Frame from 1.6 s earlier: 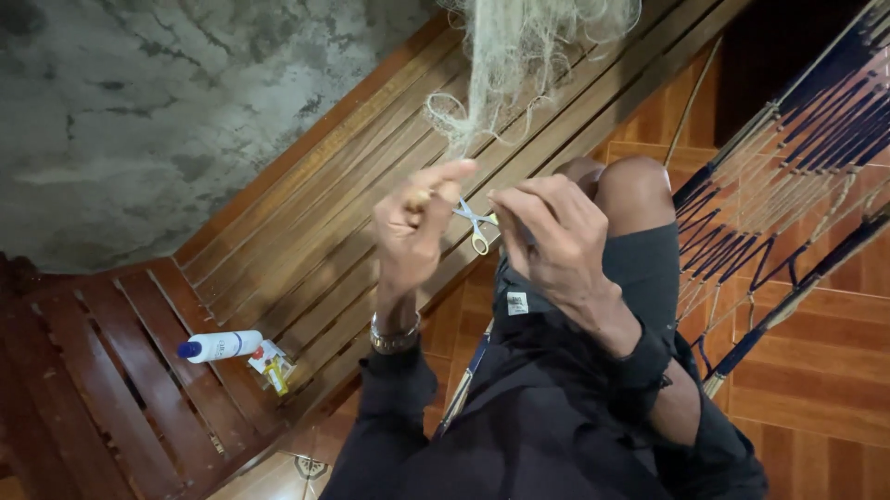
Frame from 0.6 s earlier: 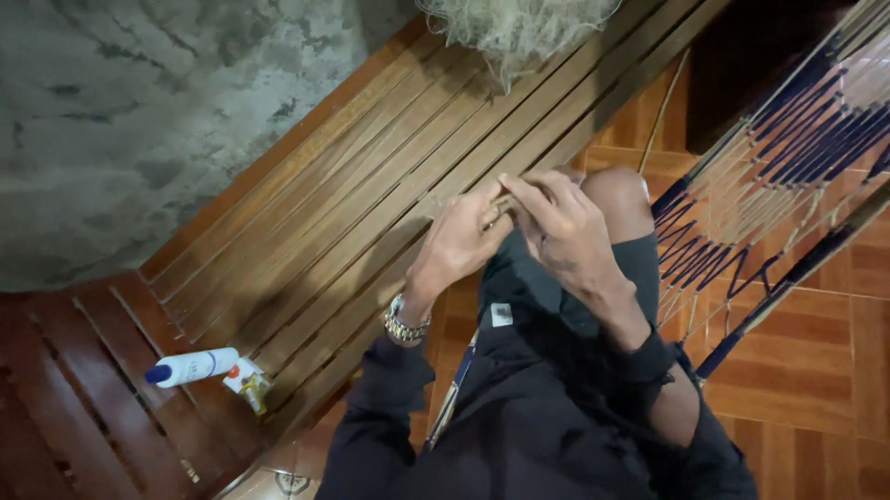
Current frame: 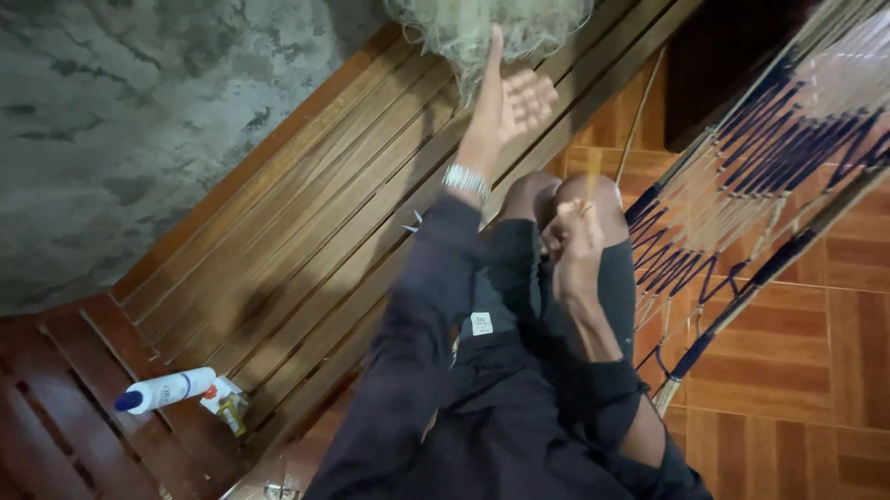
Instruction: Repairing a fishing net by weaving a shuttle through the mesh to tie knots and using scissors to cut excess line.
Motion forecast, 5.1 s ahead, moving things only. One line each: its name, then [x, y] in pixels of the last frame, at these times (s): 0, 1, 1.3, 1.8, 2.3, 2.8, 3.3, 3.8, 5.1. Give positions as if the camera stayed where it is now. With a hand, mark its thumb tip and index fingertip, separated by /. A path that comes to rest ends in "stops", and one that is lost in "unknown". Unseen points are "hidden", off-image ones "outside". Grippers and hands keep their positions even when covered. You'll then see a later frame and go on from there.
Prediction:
white nylon fishing net: [487, 28] [408, 89] [410, 86] [379, 84] [404, 84] [421, 80] [452, 65] [460, 79] [405, 91]
yellow netting shuttle: [590, 178] [567, 188] [626, 191] [425, 208] [535, 209] [606, 192] [598, 190] [601, 181] [581, 177]
left hand: [491, 36]/[534, 71] [290, 226]/[331, 230] [223, 246]/[264, 258] [269, 243]/[295, 258] [302, 211]/[318, 190] [302, 200]/[318, 189] [281, 195]/[298, 183] [309, 180]/[373, 150] [296, 281]/[335, 217]
right hand: [570, 207]/[567, 217] [509, 196]/[518, 201] [586, 189]/[577, 202] [421, 217]/[366, 247] [492, 200]/[493, 227] [557, 186]/[556, 218] [556, 184]/[556, 212] [555, 178]/[555, 206] [542, 169]/[525, 191]

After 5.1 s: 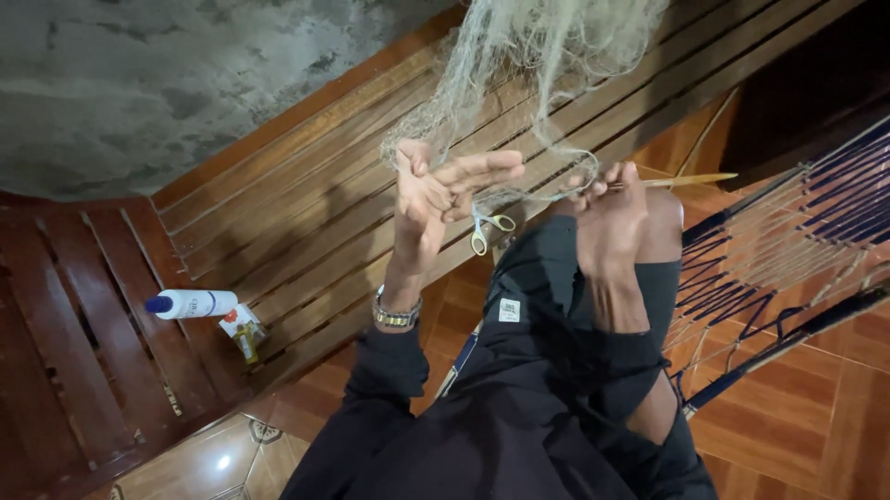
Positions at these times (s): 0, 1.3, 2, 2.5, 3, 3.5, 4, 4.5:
white nylon fishing net: [542, 49] [557, 50] [588, 53] outside [611, 20] [600, 43] [570, 48] [575, 49]
yellow netting shuttle: [673, 181] [529, 145] [506, 157] [506, 137] [569, 104] [553, 110] [515, 90] [518, 97]
left hand: [398, 212]/[433, 163] [398, 207]/[432, 167] [441, 148]/[462, 154] [428, 165]/[418, 186] [567, 101]/[544, 119] [534, 106]/[539, 112] [491, 85]/[497, 94] [495, 93]/[501, 102]
right hand: [632, 165]/[608, 185] [560, 167]/[539, 166] [534, 168]/[531, 108] [558, 142]/[537, 141] [577, 133]/[568, 91] [597, 142]/[629, 69] [612, 157]/[600, 151] [581, 150]/[613, 94]

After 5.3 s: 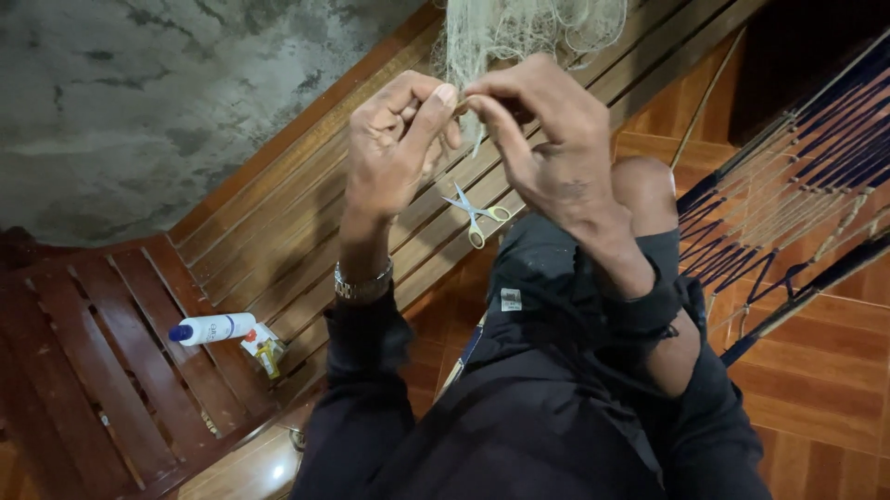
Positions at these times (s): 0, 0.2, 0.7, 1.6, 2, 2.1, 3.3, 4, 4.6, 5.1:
white nylon fishing net: [517, 31] [515, 32] [502, 31] [515, 32] [500, 36] [500, 37] [512, 38] [522, 41] [531, 37] [531, 29]
yellow netting shuttle: [460, 103] [454, 107] [408, 131] [442, 89] [432, 92] [434, 93] [465, 99] [435, 152] [408, 162] [368, 161]
left hand: [447, 103]/[458, 97] [434, 102]/[447, 109] [402, 100]/[421, 110] [427, 88]/[438, 90] [418, 89]/[431, 92] [418, 92]/[431, 92] [458, 103]/[465, 98] [449, 170]/[430, 159] [384, 165]/[391, 147] [331, 188]/[313, 153]
right hand: [474, 103]/[468, 92] [481, 99]/[475, 68] [455, 137]/[467, 35] [450, 110]/[448, 97] [486, 103]/[493, 86] [465, 111]/[476, 70] [488, 136]/[493, 135] [479, 132]/[480, 122] [519, 122]/[514, 123] [507, 126]/[503, 124]

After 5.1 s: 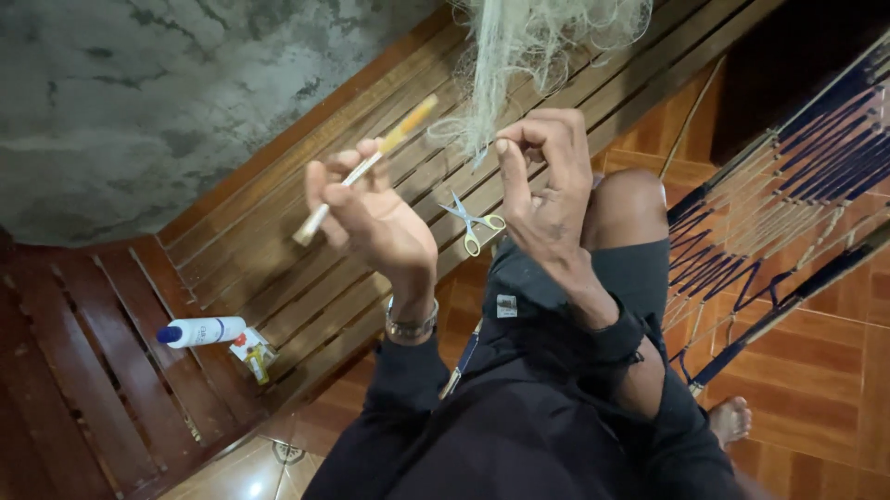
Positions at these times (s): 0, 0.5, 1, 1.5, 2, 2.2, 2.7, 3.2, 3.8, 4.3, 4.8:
white nylon fishing net: [531, 42] [529, 46] [528, 46] [533, 43] [533, 45] [533, 46] [525, 36] [516, 44] [531, 28] [508, 42] [507, 46]
yellow netting shuttle: [367, 164] [398, 158] [427, 159] [420, 170] [437, 156] [450, 175] [437, 165] [379, 136] [392, 149] [391, 153] [414, 178]
left hand: [329, 190]/[312, 154] [345, 133]/[375, 131] [442, 135]/[480, 127] [457, 161]/[482, 169] [490, 164]/[503, 160] [490, 164]/[499, 153] [468, 160]/[464, 152] [432, 137]/[430, 137] [438, 147]/[442, 145] [430, 146]/[436, 148] [441, 158]/[438, 162]
right hand: [505, 134]/[502, 132] [509, 139]/[507, 136] [524, 140]/[517, 139] [525, 145]/[520, 144] [503, 168]/[497, 167] [508, 167]/[505, 169] [503, 137]/[504, 125] [488, 163]/[491, 165] [440, 105]/[447, 105] [489, 110]/[479, 110] [453, 137]/[460, 146]

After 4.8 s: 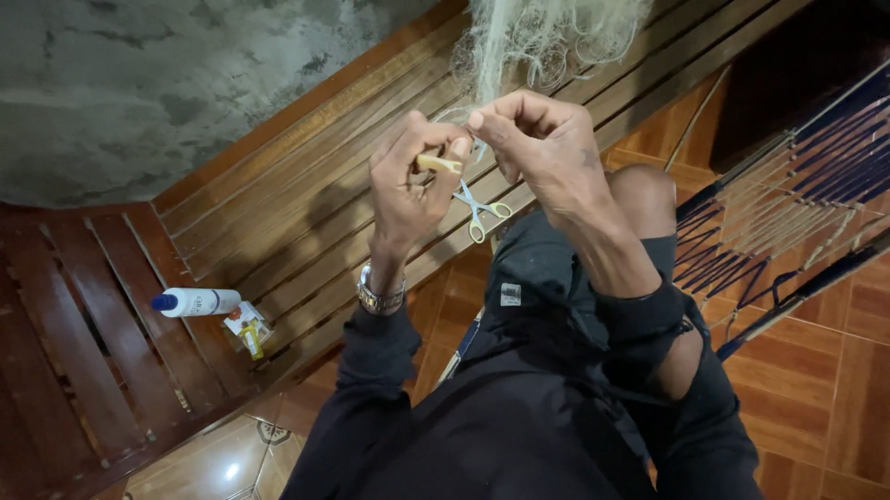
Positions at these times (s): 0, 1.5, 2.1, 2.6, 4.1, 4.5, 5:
white nylon fishing net: [542, 35] [540, 47] [531, 52] [531, 50] [547, 36] [552, 41] [544, 61]
yellow netting shuttle: [437, 164] [446, 126] [434, 173] [438, 165] [434, 167] [442, 144] [482, 156]
left hand: [465, 145]/[462, 148] [461, 142]/[466, 133] [451, 158]/[456, 155] [454, 166]/[460, 155] [457, 153]/[471, 161] [468, 143]/[480, 160] [479, 169]/[487, 164]
right hand: [480, 124]/[485, 134] [495, 149]/[471, 115] [492, 149]/[482, 135] [479, 155]/[484, 157] [486, 137]/[485, 139] [509, 156]/[478, 128] [503, 153]/[494, 138]

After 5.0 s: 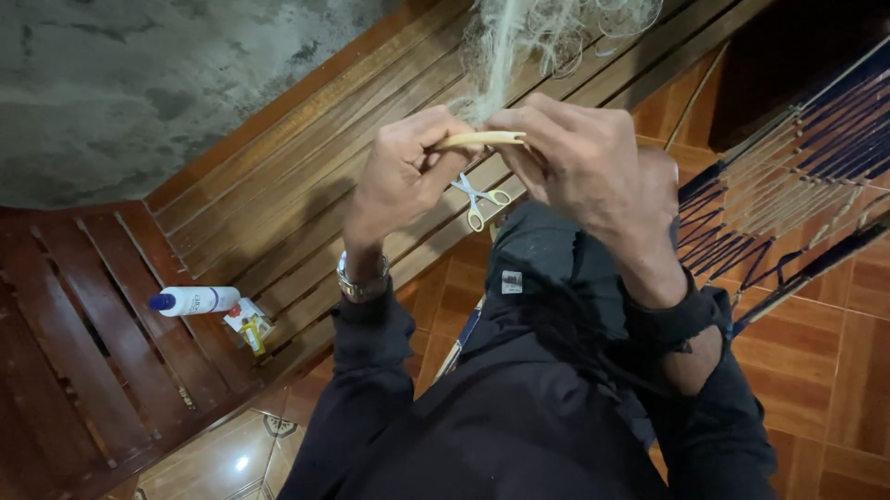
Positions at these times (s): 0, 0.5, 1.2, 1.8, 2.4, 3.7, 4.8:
white nylon fishing net: [540, 35] [531, 35] [542, 9] outside outside outside [531, 22]
yellow netting shuttle: [476, 139] [459, 160] [439, 120] [454, 109] [471, 128] [377, 185] [395, 267]
left hand: [473, 153]/[481, 148] [467, 145]/[466, 142] [472, 128]/[481, 142] [477, 125]/[493, 131] [492, 136]/[489, 155] [405, 173]/[444, 172] [438, 223]/[470, 201]
right hand: [498, 135]/[488, 120] [497, 147]/[495, 146] [503, 124]/[474, 101] [510, 138]/[479, 108] [511, 139]/[510, 144] [510, 126]/[502, 122] [495, 187]/[483, 168]

